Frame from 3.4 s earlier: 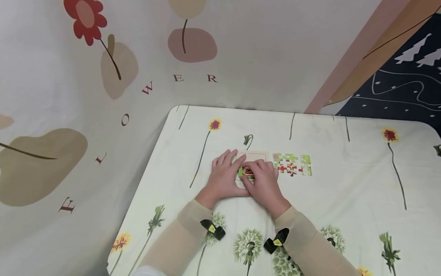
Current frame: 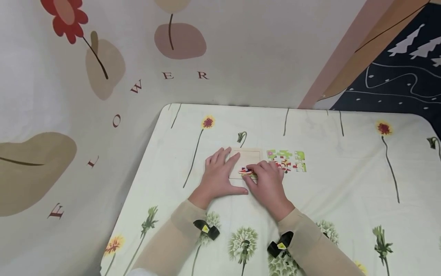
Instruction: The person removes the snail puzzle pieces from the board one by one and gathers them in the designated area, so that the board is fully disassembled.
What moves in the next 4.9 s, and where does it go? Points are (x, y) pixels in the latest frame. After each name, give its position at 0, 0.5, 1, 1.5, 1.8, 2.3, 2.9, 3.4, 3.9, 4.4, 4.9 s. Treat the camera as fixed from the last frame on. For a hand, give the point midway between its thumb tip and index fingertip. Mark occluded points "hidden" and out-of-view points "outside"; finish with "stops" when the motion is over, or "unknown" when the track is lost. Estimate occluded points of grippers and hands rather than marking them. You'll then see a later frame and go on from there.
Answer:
purple and red striped edge puzzle piece: (246, 172) (244, 175) (245, 177) (251, 175) (260, 172) (260, 172) (270, 173) (287, 176) (286, 176) hidden hidden
right hand: (239, 172) (239, 177) (239, 178) (246, 178) (257, 179) (256, 175) (266, 176) (285, 179) (283, 178) (262, 171) (247, 172)

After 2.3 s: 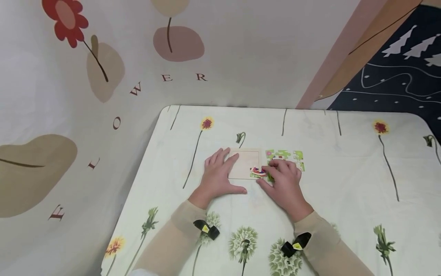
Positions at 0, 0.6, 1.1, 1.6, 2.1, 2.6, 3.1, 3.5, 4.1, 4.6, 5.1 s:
purple and red striped edge puzzle piece: (259, 172) (269, 173) (286, 175) (284, 176) hidden hidden hidden hidden hidden (285, 177) (285, 177)
red and green corner puzzle piece: (254, 174) (254, 174) (254, 174) (254, 174) (254, 174) (254, 174) (255, 173) (255, 173) (271, 170) (299, 172) (299, 177)
right hand: (254, 175) (265, 176) (284, 179) (282, 178) (260, 171) (246, 172) (247, 173) (245, 173) (262, 169) (292, 174) (293, 179)

